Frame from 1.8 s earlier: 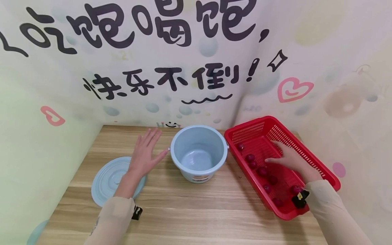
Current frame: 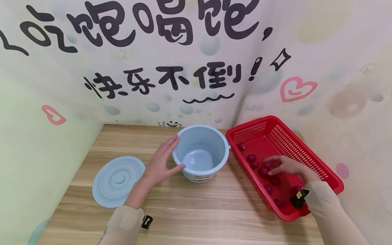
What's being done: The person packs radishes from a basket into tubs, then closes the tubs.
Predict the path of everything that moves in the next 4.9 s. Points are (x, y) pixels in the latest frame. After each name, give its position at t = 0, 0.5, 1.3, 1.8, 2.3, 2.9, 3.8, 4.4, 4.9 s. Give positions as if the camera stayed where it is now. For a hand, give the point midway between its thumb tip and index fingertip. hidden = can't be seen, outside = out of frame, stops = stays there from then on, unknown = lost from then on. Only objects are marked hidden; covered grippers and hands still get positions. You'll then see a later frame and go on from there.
red radish: (264, 171) (264, 171) (264, 171) (266, 169) (266, 164) (261, 158) (246, 154) (237, 152) (229, 151)
right hand: (264, 168) (263, 170) (263, 170) (264, 168) (264, 164) (259, 159) (245, 154) (235, 151) (228, 151)

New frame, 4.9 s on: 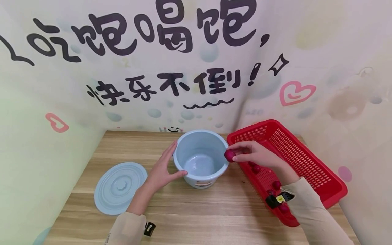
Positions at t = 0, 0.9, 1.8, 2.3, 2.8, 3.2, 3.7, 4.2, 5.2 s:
red radish: (230, 155) (226, 155) (208, 159) stops
right hand: (229, 155) (225, 155) (228, 152) (233, 150) (240, 148) (245, 149) (250, 151) (252, 152) (253, 154)

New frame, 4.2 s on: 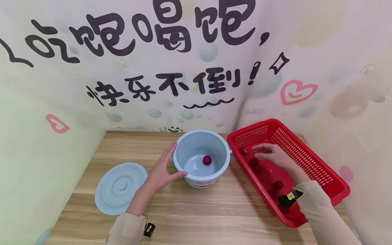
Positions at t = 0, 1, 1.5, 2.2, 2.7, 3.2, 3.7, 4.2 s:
red radish: (254, 162) (254, 162) (254, 162) (256, 161) (256, 160) (258, 157) (259, 155) (258, 154)

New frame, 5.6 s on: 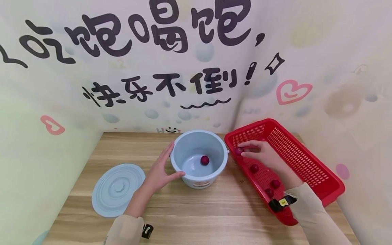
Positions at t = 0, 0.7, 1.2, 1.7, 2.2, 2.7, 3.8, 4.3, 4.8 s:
red radish: (239, 151) (230, 152) (226, 152) (222, 154) (197, 175) stops
right hand: (239, 150) (230, 150) (227, 150) (226, 150) (229, 148) (239, 148) (250, 151) (253, 153) (253, 155)

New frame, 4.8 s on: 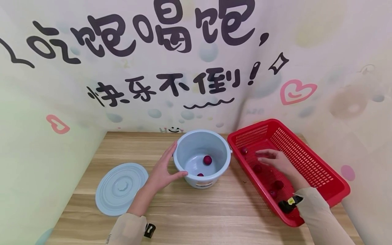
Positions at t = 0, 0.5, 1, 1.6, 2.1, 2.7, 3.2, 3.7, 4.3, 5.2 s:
red radish: (257, 169) (257, 169) (258, 166) (258, 165) (259, 163) (259, 160) (256, 159) (249, 157) (240, 155) (230, 154)
right hand: (256, 155) (256, 158) (256, 165) (256, 164) (256, 161) (257, 160) (254, 159) (248, 157) (239, 154) (228, 154)

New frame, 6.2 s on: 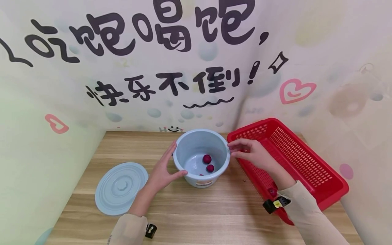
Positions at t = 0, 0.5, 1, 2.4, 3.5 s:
right hand: (228, 150) (233, 149) (238, 148) (247, 147) (243, 157)

